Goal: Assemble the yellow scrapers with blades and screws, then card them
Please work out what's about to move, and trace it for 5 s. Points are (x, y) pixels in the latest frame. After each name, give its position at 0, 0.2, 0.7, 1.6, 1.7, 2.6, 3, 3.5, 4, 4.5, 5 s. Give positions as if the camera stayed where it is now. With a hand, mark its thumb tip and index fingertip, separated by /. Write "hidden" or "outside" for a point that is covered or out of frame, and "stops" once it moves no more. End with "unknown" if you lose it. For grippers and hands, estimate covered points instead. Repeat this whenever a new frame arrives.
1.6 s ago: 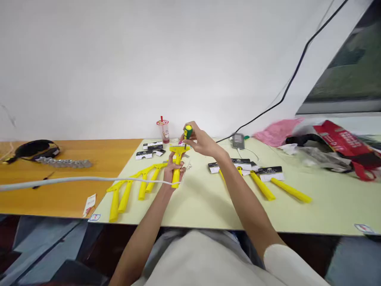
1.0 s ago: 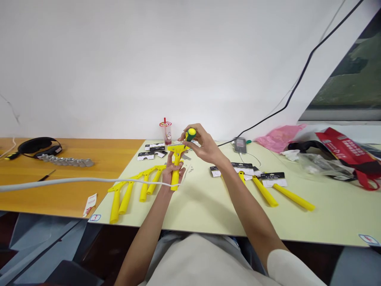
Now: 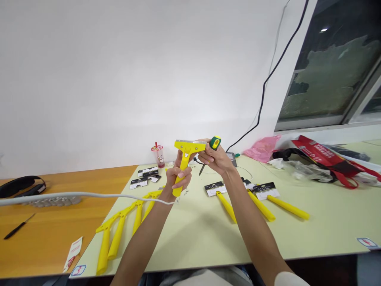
green and yellow screwdriver: (213, 147) (213, 147) (214, 146) (204, 156) (206, 154) (215, 174) (215, 175) (217, 170) (233, 142) (229, 144) (216, 148)
yellow scraper with blade: (184, 164) (184, 165) (184, 163) (168, 178) (168, 180) (205, 174) (204, 177) (202, 174) (210, 137) (203, 142) (191, 150)
black and white packaging card: (139, 183) (139, 183) (139, 183) (139, 183) (139, 183) (139, 183) (136, 185) (146, 171) (176, 149) (180, 150) (182, 150)
right hand: (205, 144)/(199, 149) (205, 144)/(205, 153) (202, 144)/(208, 151) (187, 155)/(183, 154) (188, 154)/(184, 153) (208, 165)/(209, 168) (207, 168)/(206, 171) (206, 164)/(208, 166) (216, 134)/(214, 134) (210, 141)/(208, 139) (199, 143)/(199, 146)

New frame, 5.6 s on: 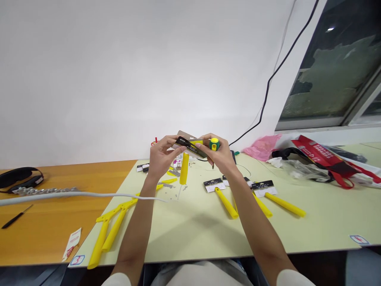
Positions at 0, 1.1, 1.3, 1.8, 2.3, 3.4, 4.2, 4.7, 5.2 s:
green and yellow screwdriver: (214, 145) (200, 152) (200, 152) (194, 157) (197, 160) (212, 165) (212, 201) (223, 201) (238, 175)
yellow scraper with blade: (186, 159) (186, 147) (186, 148) (179, 155) (179, 159) (197, 166) (214, 205) (224, 205) (225, 202)
black and white packaging card: (190, 145) (185, 128) (187, 130) (170, 151) (167, 154) (187, 163) (201, 190) (213, 185) (217, 184)
yellow scraper body: (100, 240) (100, 240) (100, 240) (100, 240) (100, 240) (100, 240) (100, 240) (99, 234) (103, 226)
left hand: (188, 147)/(180, 147) (181, 145)/(172, 146) (183, 149)/(173, 149) (163, 141)/(164, 128) (162, 137)/(167, 135) (192, 157)/(191, 154) (163, 182)/(162, 181) (130, 209)/(125, 207) (114, 217)/(102, 219)
right hand: (194, 143)/(197, 143) (185, 155)/(183, 151) (185, 156)/(184, 152) (183, 162)/(180, 155) (186, 166)/(187, 163) (207, 175)/(212, 170) (212, 205)/(206, 193) (219, 200)/(218, 189) (235, 176)/(232, 171)

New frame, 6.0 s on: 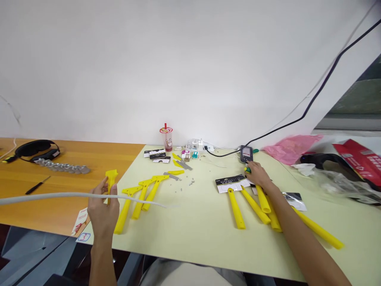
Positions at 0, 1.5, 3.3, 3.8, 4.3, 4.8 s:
green and yellow screwdriver: (248, 169) (247, 169) (242, 161) (242, 157) (257, 151) (256, 152)
yellow scraper body: (111, 184) hidden (200, 112) (203, 114) (204, 118) (208, 122)
left hand: (117, 184)/(109, 177) (186, 124)/(183, 115) (204, 133)/(203, 121) (206, 132)/(207, 128) (207, 133)/(209, 129) (211, 135)/(211, 131)
right hand: (246, 172)/(244, 167) (246, 171)/(244, 170) (241, 166)/(240, 161) (240, 160)/(240, 158) (246, 154)/(255, 154) (245, 156)/(255, 157)

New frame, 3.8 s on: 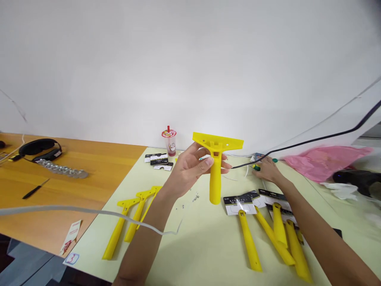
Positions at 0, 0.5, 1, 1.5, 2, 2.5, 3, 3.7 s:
green and yellow screwdriver: (256, 167) (276, 163) (275, 163) (264, 160) (290, 180) (250, 211) (252, 209) (255, 207)
yellow scraper body: (216, 166) (217, 166) (219, 164) (216, 163) (187, 165) (183, 184) (191, 191) (195, 194)
smartphone: (258, 160) (263, 165) (262, 166) (262, 166) (277, 172) (234, 202) (231, 209) (227, 220)
left hand: (216, 158)/(218, 147) (218, 158)/(221, 148) (222, 158)/(223, 149) (219, 156)/(220, 149) (183, 159)/(180, 145) (179, 175)/(177, 166) (188, 183)/(188, 178) (191, 187)/(190, 180)
right hand: (253, 171)/(253, 168) (262, 165)/(273, 167) (260, 168)/(273, 170) (251, 163)/(261, 164) (266, 176)/(278, 177) (244, 215)/(243, 212) unknown

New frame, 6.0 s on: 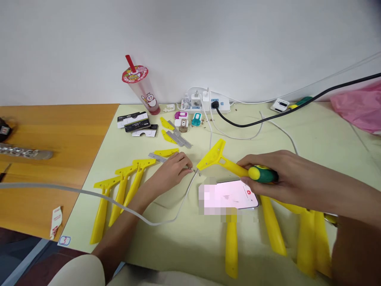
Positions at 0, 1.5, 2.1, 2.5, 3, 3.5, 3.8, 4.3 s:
green and yellow screwdriver: (263, 174) (252, 179) (245, 186) (221, 180) (197, 142) (200, 143) (198, 141) (209, 138)
yellow scraper body: (232, 167) (229, 174) (221, 181) (204, 178) (197, 170) (200, 172) stops
metal scraper blade: (160, 158) (180, 150) (188, 151) (188, 138) (176, 129) (183, 129) (178, 127) (178, 128)
left hand: (193, 169)/(192, 170) (198, 139)/(193, 129) (208, 129)/(199, 131) (199, 126)/(193, 136) (186, 119)/(180, 128) (194, 120)/(178, 131) (191, 122)/(174, 131) (187, 121)/(177, 134)
right hand: (242, 183)/(236, 173) (240, 186)/(239, 182) (228, 196)/(227, 189) (202, 189)/(209, 183) (167, 143)/(190, 155) (169, 143)/(187, 156) (166, 142)/(181, 147) (173, 130)/(187, 141)

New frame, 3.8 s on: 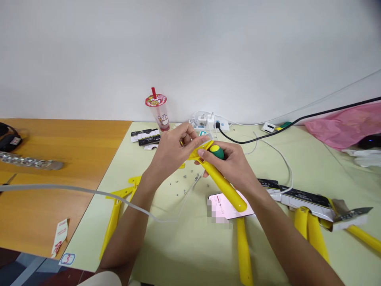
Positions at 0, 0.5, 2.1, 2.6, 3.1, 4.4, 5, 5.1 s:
green and yellow screwdriver: (217, 152) (227, 149) (249, 146) (236, 149) (227, 152) (269, 179) (265, 184) (267, 185)
yellow scraper body: (218, 177) (222, 176) (234, 172) (229, 177) (225, 181) (239, 156) (245, 155) (244, 149)
metal scraper blade: (201, 141) (204, 142) (205, 140) (201, 145) (209, 142) hidden hidden hidden
yellow clamp plate: hidden hidden (175, 156) (167, 133) (195, 149) (207, 135) (203, 130) (197, 126)
left hand: (213, 138)/(196, 144) (214, 137)/(200, 146) (176, 156)/(175, 156) (172, 127)/(165, 117) (204, 143)/(208, 139) (220, 134)/(208, 134) (212, 128)/(203, 130) (203, 120)/(197, 126)
right hand: (195, 151)/(201, 157) (204, 143)/(207, 152) (223, 137)/(228, 154) (209, 142)/(214, 155) (201, 149)/(205, 156) (250, 184)/(257, 182) (251, 195)/(252, 188) (252, 195)/(253, 188)

